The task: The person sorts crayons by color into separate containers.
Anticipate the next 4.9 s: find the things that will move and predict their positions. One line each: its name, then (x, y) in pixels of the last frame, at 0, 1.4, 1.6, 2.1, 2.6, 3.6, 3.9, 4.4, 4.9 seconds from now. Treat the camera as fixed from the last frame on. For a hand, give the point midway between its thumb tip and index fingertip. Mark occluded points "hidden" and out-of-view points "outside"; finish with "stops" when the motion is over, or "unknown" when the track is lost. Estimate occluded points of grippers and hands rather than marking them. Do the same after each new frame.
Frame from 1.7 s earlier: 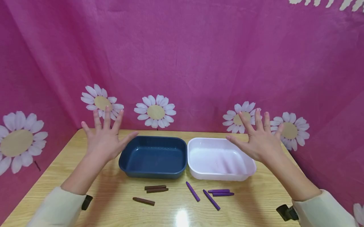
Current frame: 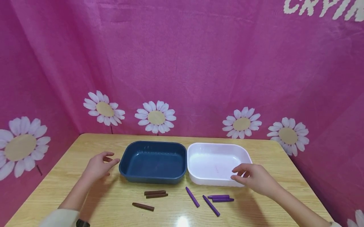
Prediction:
purple crayon: (223, 201) (221, 201) (221, 201) (221, 200) (221, 200) (210, 183) (203, 177) (191, 172) (180, 170)
left hand: (122, 156) (128, 159) stops
right hand: (231, 174) (224, 198) (224, 199) (223, 197) (223, 197) (212, 181) (205, 175) (195, 171) (183, 168)

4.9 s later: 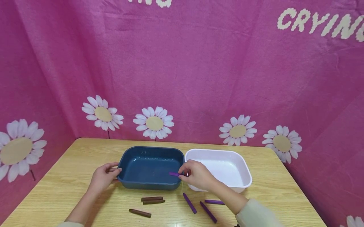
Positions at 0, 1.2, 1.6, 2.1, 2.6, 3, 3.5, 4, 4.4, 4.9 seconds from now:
purple crayon: (178, 175) (156, 176) (159, 178) hidden hidden hidden hidden hidden hidden hidden
right hand: (182, 173) (162, 174) (162, 175) (164, 169) (175, 170) (186, 174) (199, 185) (214, 195) (219, 199) (217, 201)

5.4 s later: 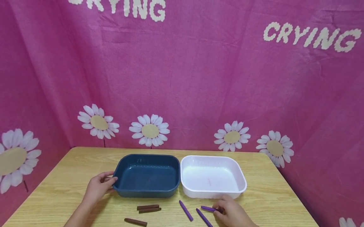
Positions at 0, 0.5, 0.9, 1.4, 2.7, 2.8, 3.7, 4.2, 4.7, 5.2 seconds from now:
purple crayon: (210, 209) (207, 206) (198, 200) (187, 193) (166, 179) (164, 179) (149, 182) (148, 183) (152, 188) (152, 188)
right hand: (214, 208) (210, 205) (203, 198) (193, 191) (172, 178) (171, 178) (156, 180) (155, 182) (156, 179) (159, 176)

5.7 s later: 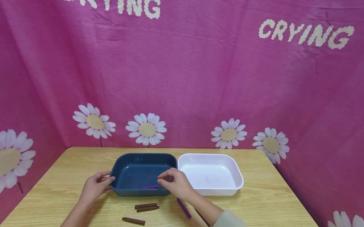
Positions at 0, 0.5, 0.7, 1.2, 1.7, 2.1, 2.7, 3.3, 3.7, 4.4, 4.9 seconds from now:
purple crayon: (203, 218) (203, 218) (203, 218) (203, 218) (203, 218) (202, 215) (200, 213) (202, 209) (201, 204) (195, 196) (189, 190)
right hand: (161, 177) (171, 186) (176, 189) (193, 200) (205, 206) (204, 209) (202, 212) (203, 207) (202, 203) (198, 195) (193, 188)

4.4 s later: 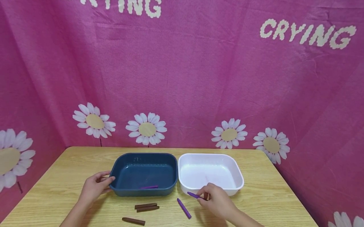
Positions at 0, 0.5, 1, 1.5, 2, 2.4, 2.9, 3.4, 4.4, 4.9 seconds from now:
purple crayon: (196, 196) (190, 190) (182, 181) (175, 175) (169, 170) (163, 170) (152, 175) (149, 176) (146, 176) (151, 178)
right hand: (198, 195) (193, 188) (185, 179) (179, 174) (173, 169) (168, 170) (157, 173) (154, 175) stops

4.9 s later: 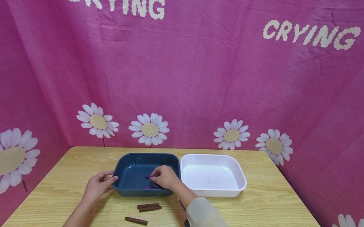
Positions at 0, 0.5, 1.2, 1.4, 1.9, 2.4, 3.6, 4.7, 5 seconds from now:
right hand: (154, 175) (156, 171) (160, 170) (162, 171) (169, 176) (178, 187) (191, 206) (188, 207) (188, 206)

